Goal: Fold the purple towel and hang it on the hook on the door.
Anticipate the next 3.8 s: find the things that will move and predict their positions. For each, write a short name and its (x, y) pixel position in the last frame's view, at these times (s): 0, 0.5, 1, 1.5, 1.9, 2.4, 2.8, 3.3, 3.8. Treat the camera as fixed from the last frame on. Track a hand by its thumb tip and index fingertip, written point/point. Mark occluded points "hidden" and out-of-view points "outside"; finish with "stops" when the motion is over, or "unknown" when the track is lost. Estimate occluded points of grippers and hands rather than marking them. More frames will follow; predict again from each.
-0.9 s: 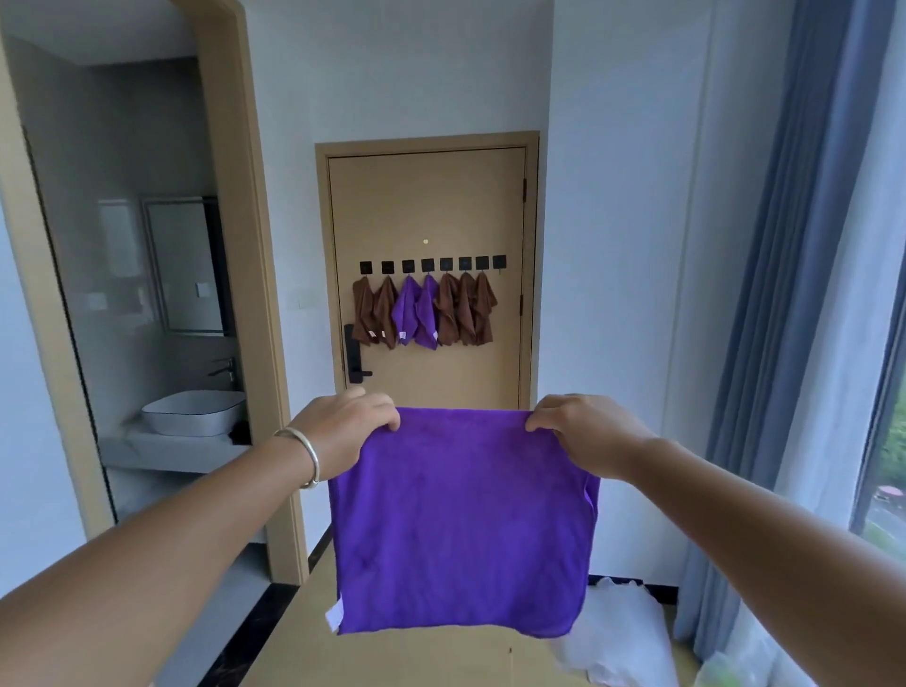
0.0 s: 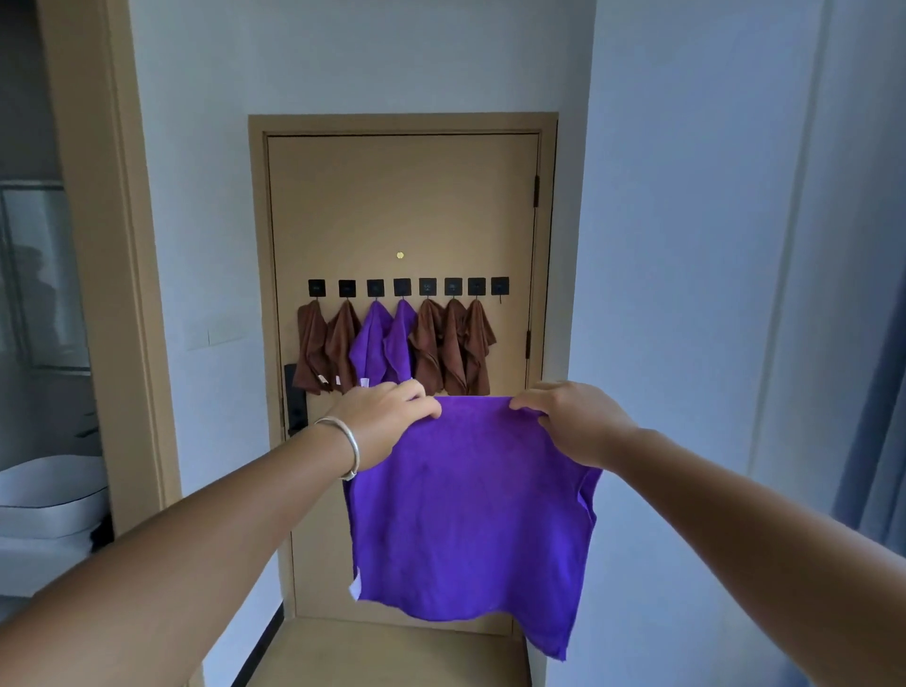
purple towel: (471, 513) (485, 419) (490, 372) (494, 349) (494, 338) (491, 349) (503, 351) (502, 342) (499, 344)
left hand: (372, 422)/(435, 405) (426, 359)/(468, 341) (456, 331)/(478, 320) (471, 310)/(482, 306) (479, 303)/(483, 301) (491, 315)/(495, 308) (494, 333)/(494, 334) (490, 348)/(495, 333) (462, 382)/(459, 364)
right hand: (542, 406)/(503, 399) (525, 340)/(498, 335) (523, 318)/(509, 312) (516, 298)/(510, 296) (517, 293)/(509, 289) (510, 313)/(508, 309) (511, 321)/(512, 314) (499, 332)/(509, 323) (490, 361)/(502, 346)

